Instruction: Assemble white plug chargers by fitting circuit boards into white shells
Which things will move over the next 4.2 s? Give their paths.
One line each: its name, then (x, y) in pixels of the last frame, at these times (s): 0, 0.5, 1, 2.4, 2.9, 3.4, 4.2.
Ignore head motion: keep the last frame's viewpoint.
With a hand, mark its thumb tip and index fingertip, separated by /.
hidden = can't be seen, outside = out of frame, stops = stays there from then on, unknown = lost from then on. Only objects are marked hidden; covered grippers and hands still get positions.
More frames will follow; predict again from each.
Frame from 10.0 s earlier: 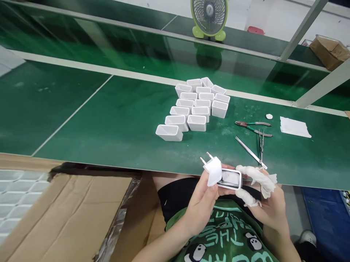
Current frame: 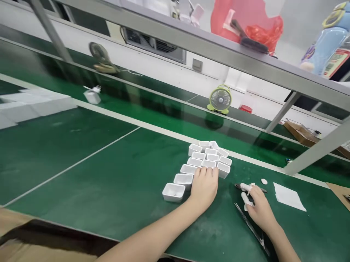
white charger shell: (220, 177) (226, 185) (232, 194) (236, 192) (237, 197) (237, 203) (236, 213)
circuit board with white plug cap: hidden (285, 162) (275, 157) (275, 165) (320, 185) (308, 186) (268, 207)
left hand: (213, 177)/(215, 175) (225, 191)/(228, 187) (230, 196)/(231, 200) (247, 195)/(234, 175) unknown
right hand: (249, 198)/(240, 186) (254, 180)/(251, 173) (268, 158)/(272, 157) (271, 155)/(271, 156) (289, 184)/(270, 170) (291, 200)/(274, 177) (275, 242)/(259, 194)

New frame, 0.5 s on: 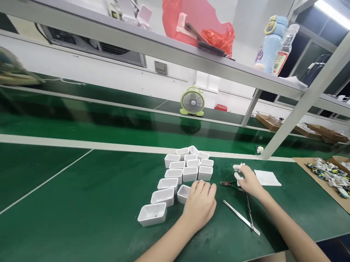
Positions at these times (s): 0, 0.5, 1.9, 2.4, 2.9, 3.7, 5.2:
white charger shell: (210, 186) (217, 193) (220, 190) (222, 195) (223, 200) (221, 211) (220, 220)
circuit board with white plug cap: (259, 150) (252, 147) (251, 155) (280, 163) (272, 167) (246, 194) (235, 200)
left hand: (210, 192)/(214, 187) (215, 196)/(218, 199) (229, 189)/(217, 174) unknown
right hand: (237, 173)/(234, 167) (247, 150)/(250, 148) (248, 146)/(248, 147) (262, 168)/(247, 161) (265, 181)/(251, 166) (257, 222)/(240, 186) (237, 229)/(231, 193)

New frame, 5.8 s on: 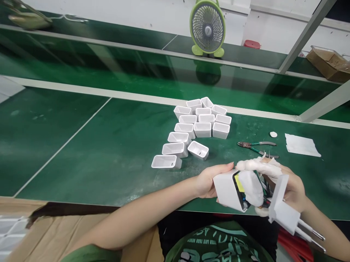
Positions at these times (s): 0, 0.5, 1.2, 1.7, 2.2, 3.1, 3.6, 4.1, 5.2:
white charger shell: (230, 191) (229, 190) (245, 203) (235, 201) (235, 201) (230, 201) (231, 199) (254, 208) (248, 232)
circuit board with white plug cap: (257, 190) (255, 190) (231, 208) (226, 192) (231, 194) (229, 200) (230, 192) (280, 205) (252, 196)
left hand: (236, 161)/(246, 186) (235, 161)/(246, 187) (242, 172)/(241, 184) (231, 202)/(221, 179) (228, 205)/(228, 184) (237, 222)/(228, 201) (227, 227)/(214, 177) (192, 213)/(190, 174) outside/(240, 215)
right hand: (252, 206)/(252, 166) (249, 200)/(246, 165) (243, 221)/(230, 195) (240, 210)/(235, 202) (239, 207)/(239, 194) (240, 207)/(237, 199) (242, 206)/(229, 203) (249, 215)/(242, 206) (261, 230)/(251, 204)

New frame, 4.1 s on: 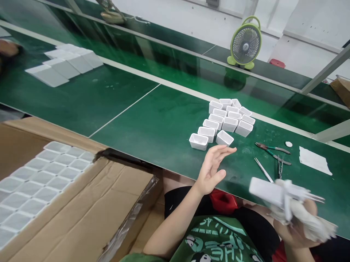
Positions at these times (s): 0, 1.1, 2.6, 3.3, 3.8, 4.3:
white charger shell: (266, 191) (265, 199) (246, 192) (237, 185) stops
circuit board with white plug cap: (290, 192) (270, 174) (243, 208) (246, 201) stops
metal tweezers: (264, 170) hidden (281, 173) (262, 194) (267, 197) (263, 194)
left hand: (225, 174)/(226, 148) (268, 229)/(263, 181) (239, 201)/(242, 189) (232, 195)/(244, 186) stops
right hand: (261, 196)/(255, 188) (273, 202)/(268, 182) (282, 186)/(281, 177) (282, 216)/(280, 202) (283, 215)/(280, 202) (282, 214)/(277, 201)

